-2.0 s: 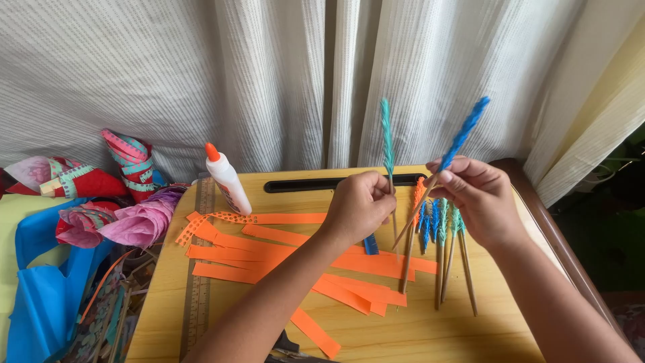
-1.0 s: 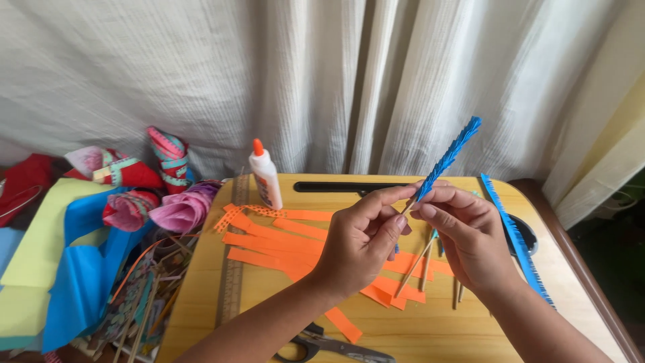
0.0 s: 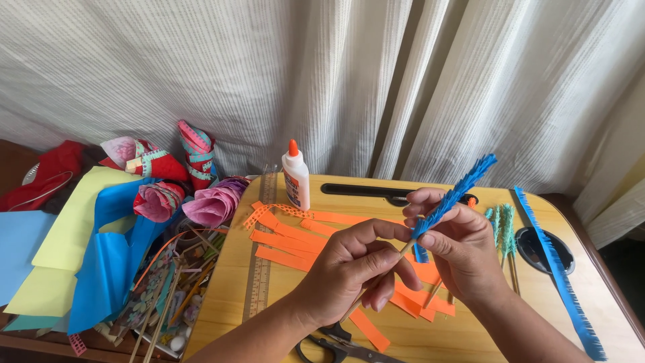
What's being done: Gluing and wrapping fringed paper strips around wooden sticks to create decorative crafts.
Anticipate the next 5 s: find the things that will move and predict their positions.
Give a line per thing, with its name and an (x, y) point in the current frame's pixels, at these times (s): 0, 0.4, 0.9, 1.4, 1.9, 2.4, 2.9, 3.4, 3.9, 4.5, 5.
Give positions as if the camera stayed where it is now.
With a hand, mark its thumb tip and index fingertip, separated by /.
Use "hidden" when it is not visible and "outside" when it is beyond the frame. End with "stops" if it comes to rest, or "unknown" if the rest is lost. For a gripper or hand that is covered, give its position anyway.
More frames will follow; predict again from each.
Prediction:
blue fringed paper stick: (417, 235) (416, 235) (423, 239) (421, 242) (418, 233) (420, 223) (415, 220) stops
left hand: (397, 252)/(412, 243) (394, 254)/(400, 242) (402, 259)/(406, 258) (401, 259)/(403, 262) (398, 254)/(414, 237) (370, 254)/(404, 226) (397, 252)/(405, 221) (383, 239)/(401, 218) (387, 244)/(405, 223) (388, 242)/(400, 223) (386, 243)/(406, 218)
right hand: (423, 239)/(427, 226) (419, 242)/(418, 227) (424, 249)/(408, 225) (422, 251)/(419, 240) (419, 242)/(411, 223) (455, 232)/(404, 217) (414, 236)/(409, 226) (411, 235)/(406, 231) (406, 238)/(412, 216) (410, 233)/(419, 217) (414, 232)/(414, 216)

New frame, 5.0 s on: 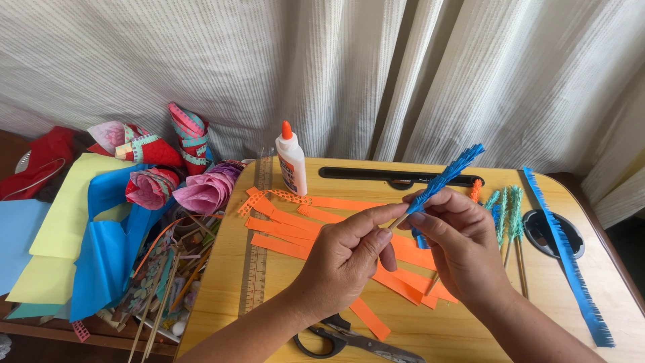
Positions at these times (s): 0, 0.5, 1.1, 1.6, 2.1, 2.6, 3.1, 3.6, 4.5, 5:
blue fringed paper stick: (414, 208) (414, 209) (424, 216) (411, 211) (408, 198) (400, 201) (391, 205) (381, 221) stops
white glue bottle with orange cap: (291, 163) (291, 163) (291, 163) (291, 163) (291, 163) (296, 162) (307, 158) (325, 175) (325, 179) (326, 182)
left hand: (386, 234)/(407, 206) (384, 233)/(404, 211) (370, 249)/(406, 223) (379, 231)/(399, 218) (341, 187)/(338, 161) (267, 116)/(298, 149) (303, 169)/(265, 107) (340, 202)/(330, 181) (340, 208)/(334, 192) (343, 212)/(338, 199)
right hand: (415, 220)/(416, 203) (413, 222)/(417, 208) (418, 231)/(414, 216) (416, 220)/(405, 215) (405, 206)/(404, 196) (396, 207)/(395, 198) (387, 207)/(401, 216) (378, 228)/(372, 224) (381, 231)/(377, 227) (383, 230)/(378, 226)

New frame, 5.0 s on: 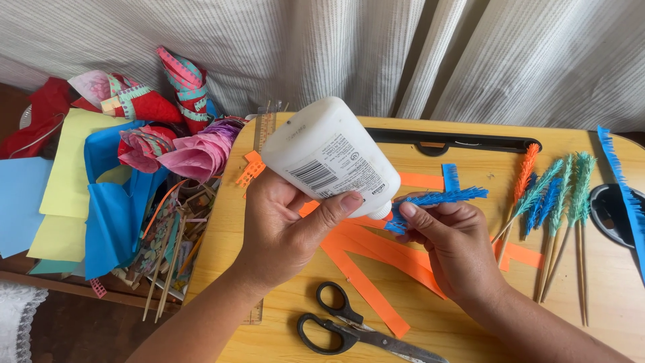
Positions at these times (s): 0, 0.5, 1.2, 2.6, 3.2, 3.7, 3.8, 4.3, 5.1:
blue fringed paper stick: (405, 203) (407, 203) (415, 198) (415, 204) (412, 200) (417, 188) stops
white glue bottle with orange cap: (332, 160) (335, 165) (324, 158) (327, 160) (241, 100) (292, 97) (305, 98) (299, 100) (326, 89)
left hand: (357, 198)/(350, 178) (359, 202)/(359, 186) (346, 196)/(345, 173) (352, 199)/(350, 183) (275, 141)/(246, 81) (287, 130)/(297, 123) (301, 129)/(302, 129) (297, 116)/(295, 127) (315, 102)/(309, 82)
right hand: (407, 210)/(401, 204) (406, 212)/(399, 206) (416, 202)/(412, 198) (415, 212)/(412, 207) (412, 208)/(406, 203) (420, 195)/(411, 194) (423, 194)/(413, 190) (420, 192)/(411, 190) (420, 197)/(415, 186)

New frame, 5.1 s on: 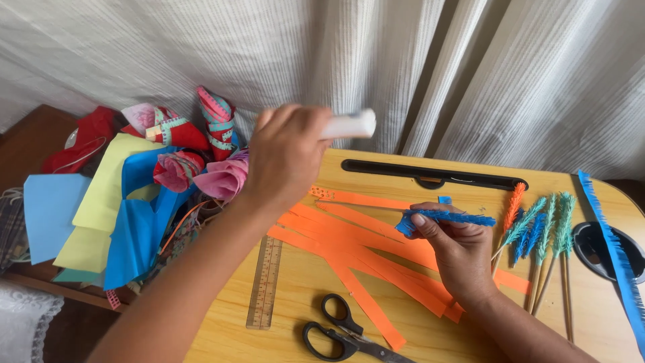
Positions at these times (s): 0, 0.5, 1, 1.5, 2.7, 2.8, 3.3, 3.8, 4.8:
blue fringed paper stick: (415, 213) (411, 220) (409, 224) (409, 223) (407, 222) (408, 221) (412, 218) (422, 209) (439, 245)
white glue bottle with orange cap: (340, 126) (346, 167) (350, 170) (352, 172) (305, 126) (314, 131) (314, 135) (314, 147) (314, 147)
left hand: (330, 136)/(327, 120) (363, 196)/(340, 154) (366, 199)/(344, 158) (368, 202)/(345, 162) (315, 148)/(320, 148) (290, 150)/(317, 153) (320, 158)/(323, 160) (380, 220)/(396, 207) (404, 256)/(418, 255)
right hand: (417, 219)/(413, 210) (411, 226)/(405, 219) (407, 229)/(402, 222) (407, 229)/(403, 221) (408, 229)/(404, 222) (411, 227)/(405, 220) (414, 223)/(408, 216) (429, 216)/(424, 206) (447, 249)/(449, 241)

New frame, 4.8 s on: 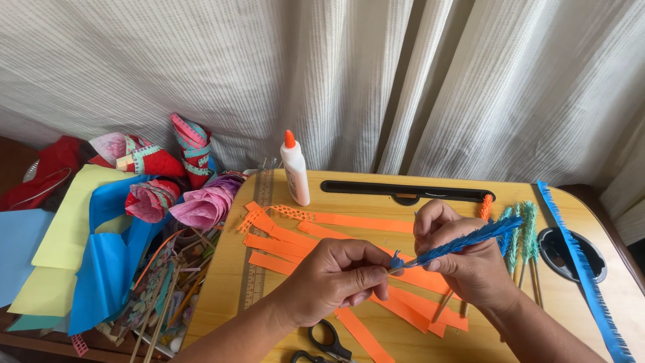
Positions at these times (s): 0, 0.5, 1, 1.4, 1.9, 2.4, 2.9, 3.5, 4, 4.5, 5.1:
blue fringed paper stick: (419, 260) (420, 261) (418, 254) (413, 248) (412, 240) (410, 241) (410, 239) (411, 246) (408, 243) (411, 241) (413, 245)
left hand: (387, 274)/(400, 271) (387, 274)/(396, 270) (388, 272)/(394, 268) (389, 270)/(389, 264) (386, 265)/(388, 256) (387, 266)/(388, 257) (388, 266)/(386, 264) (391, 270)/(388, 266) (388, 264)/(386, 266) (391, 265)/(391, 271) (393, 271)/(389, 273)
right hand: (426, 264)/(428, 256) (422, 268)/(423, 257) (419, 261)/(420, 250) (416, 255)/(426, 243) (414, 249)/(416, 242) (413, 247)/(419, 243) (415, 247)/(420, 238) (414, 255)/(419, 245) (410, 258)/(414, 243) (412, 254)/(422, 243) (412, 259)/(421, 246)

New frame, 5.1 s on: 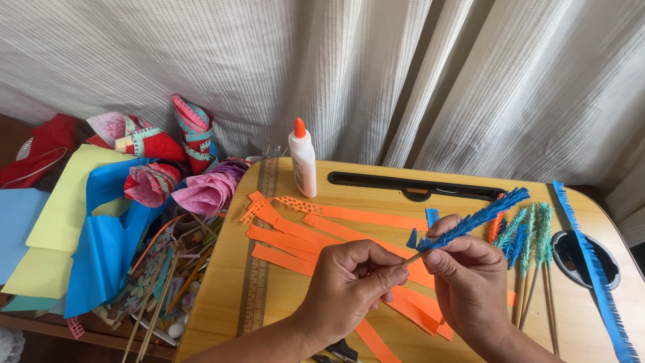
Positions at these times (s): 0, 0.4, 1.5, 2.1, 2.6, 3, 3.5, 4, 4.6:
right hand: (426, 259)/(436, 247) (428, 258)/(436, 250) (428, 255)/(436, 244) (426, 257)/(433, 245) (421, 262)/(432, 243) (425, 258)/(440, 245) (428, 259)/(439, 241) (426, 254)/(432, 245) (437, 245)/(439, 239)

